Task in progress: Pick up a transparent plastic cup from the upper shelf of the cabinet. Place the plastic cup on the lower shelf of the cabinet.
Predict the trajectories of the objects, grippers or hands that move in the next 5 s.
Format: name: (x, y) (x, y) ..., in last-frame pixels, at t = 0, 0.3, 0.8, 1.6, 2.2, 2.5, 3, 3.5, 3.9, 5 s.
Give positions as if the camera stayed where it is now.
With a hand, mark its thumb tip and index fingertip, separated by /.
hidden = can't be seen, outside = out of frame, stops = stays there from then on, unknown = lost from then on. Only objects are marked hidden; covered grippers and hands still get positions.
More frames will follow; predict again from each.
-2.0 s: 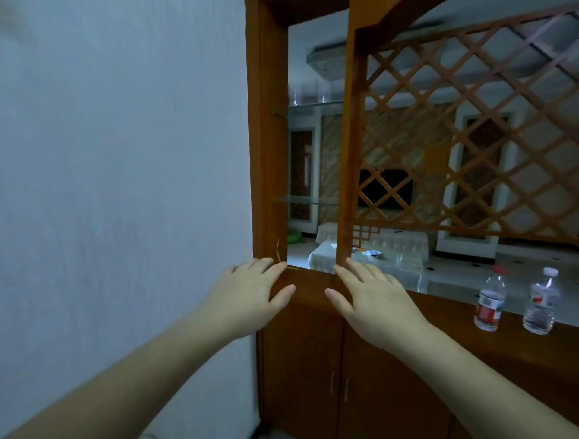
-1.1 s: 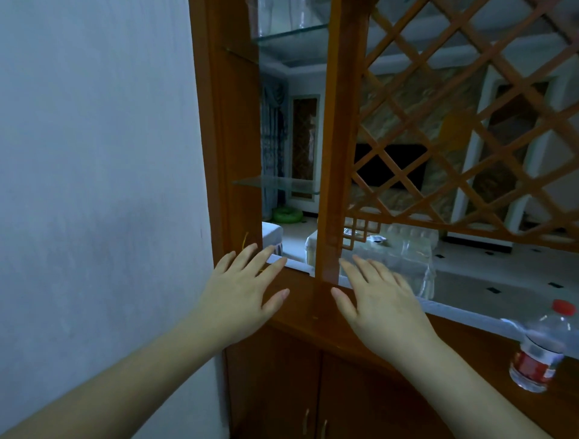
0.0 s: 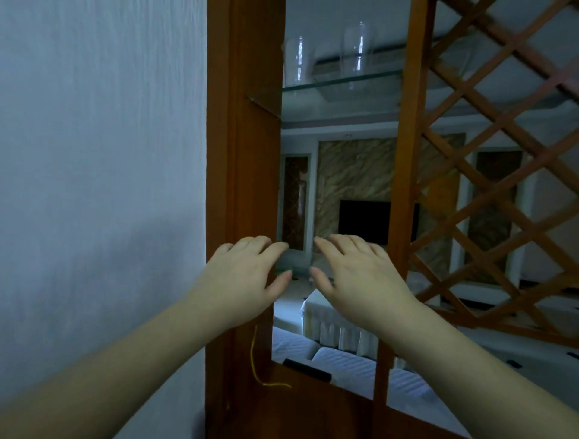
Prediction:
transparent plastic cup: (356, 50) (356, 50) (356, 50) (356, 50) (351, 52) (329, 50) (307, 120) (292, 224) (298, 294) outside
left hand: (293, 269)/(289, 239) (321, 208)/(315, 185) (332, 158)/(328, 132) (328, 102)/(315, 62) (325, 103)/(312, 72) (321, 92)/(305, 71) (314, 145)/(311, 128) (300, 248)/(296, 227) (295, 322)/(296, 291) outside
right hand: (309, 264)/(314, 231) (334, 210)/(337, 182) (341, 131)/(346, 100) (341, 24)/outside (339, 30)/(371, 12) (319, 26)/(343, 11) (302, 105)/(312, 94) (288, 205)/(294, 193) (293, 285)/(302, 264) outside

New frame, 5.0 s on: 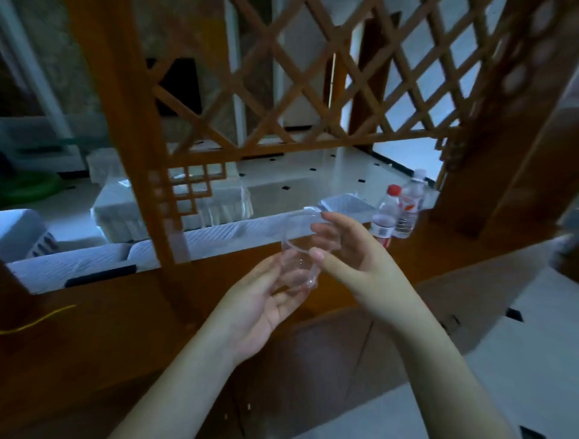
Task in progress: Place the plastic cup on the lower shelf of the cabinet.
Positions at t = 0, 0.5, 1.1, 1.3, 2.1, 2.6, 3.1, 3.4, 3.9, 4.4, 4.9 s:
transparent plastic cup: (306, 249) (476, 280) (541, 263) (547, 249) outside outside (559, 211) (540, 211) (519, 220) (514, 224) (515, 224)
left hand: (290, 256)/(303, 250) (466, 280)/(475, 280) (522, 259)/(528, 261) (529, 246)/(535, 248) outside outside (548, 215)/(562, 212) (530, 215)/(533, 211) (514, 226)/(513, 217) (513, 233)/(508, 220) (509, 233)/(519, 213)
right hand: (313, 254)/(320, 214) (521, 289)/(514, 247) (566, 261)/(578, 239) (568, 241)/(578, 224) outside outside (578, 203)/outside (561, 202)/(556, 194) (540, 216)/(531, 203) (535, 220)/(522, 208) (544, 214)/(529, 204)

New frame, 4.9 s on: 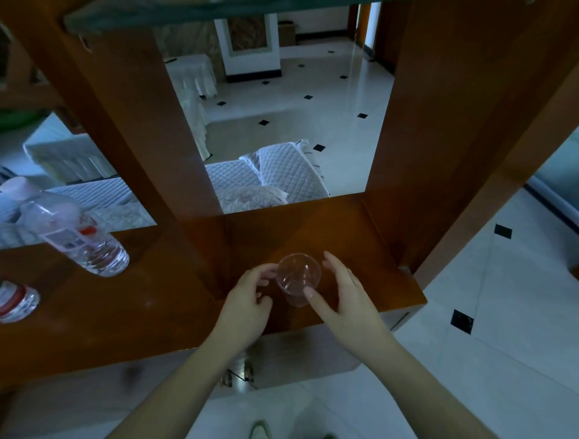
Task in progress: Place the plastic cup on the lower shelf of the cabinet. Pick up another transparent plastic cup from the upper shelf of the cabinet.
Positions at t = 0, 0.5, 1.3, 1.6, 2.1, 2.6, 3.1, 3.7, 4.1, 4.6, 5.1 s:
left hand: (266, 299)/(282, 268) (249, 319)/(245, 297) outside outside unknown
right hand: (304, 288)/(324, 248) (309, 299)/(317, 264) outside outside unknown

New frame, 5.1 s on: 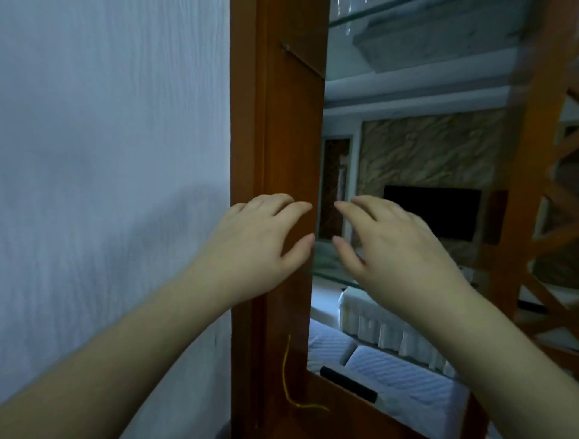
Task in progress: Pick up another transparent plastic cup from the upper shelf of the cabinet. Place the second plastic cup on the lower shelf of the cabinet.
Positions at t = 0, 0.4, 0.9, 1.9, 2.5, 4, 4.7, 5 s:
transparent plastic cup: (346, 11) (346, 11) (346, 11) outside outside (441, 309) hidden hidden
left hand: (314, 233)/(311, 200) (331, 137)/(332, 108) (343, 31)/outside outside outside (479, 415)/(416, 305) unknown
right hand: (333, 237)/(337, 198) (334, 127)/(341, 91) outside outside outside (487, 320)/(452, 215) unknown

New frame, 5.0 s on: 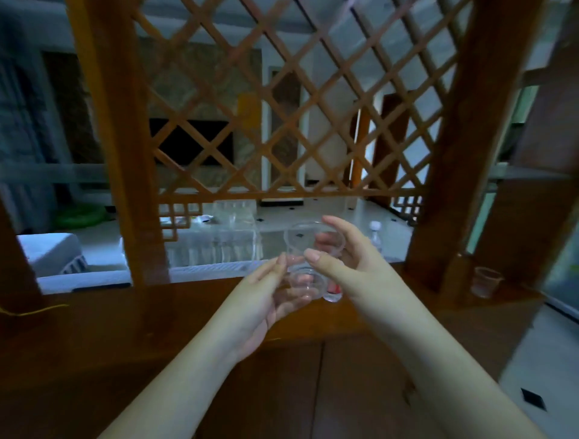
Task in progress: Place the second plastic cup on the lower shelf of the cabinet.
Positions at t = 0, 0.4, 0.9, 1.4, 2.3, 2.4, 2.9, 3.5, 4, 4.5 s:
transparent plastic cup: (311, 259) (496, 299) (563, 300) (563, 287) outside outside (556, 289) (532, 277) (515, 276) (513, 274)
left hand: (288, 254)/(309, 256) (465, 287)/(484, 295) (527, 286)/(551, 298) (535, 281)/(547, 288) outside outside (539, 291)/(540, 291) (515, 281)/(516, 280) (508, 288)/(502, 280) (513, 289)/(498, 277)
right hand: (309, 255)/(321, 212) (517, 298)/(510, 255) (578, 297)/outside (572, 282)/outside outside outside (561, 289)/(563, 277) (538, 279)/(536, 265) (524, 279)/(515, 266) (525, 272)/(512, 261)

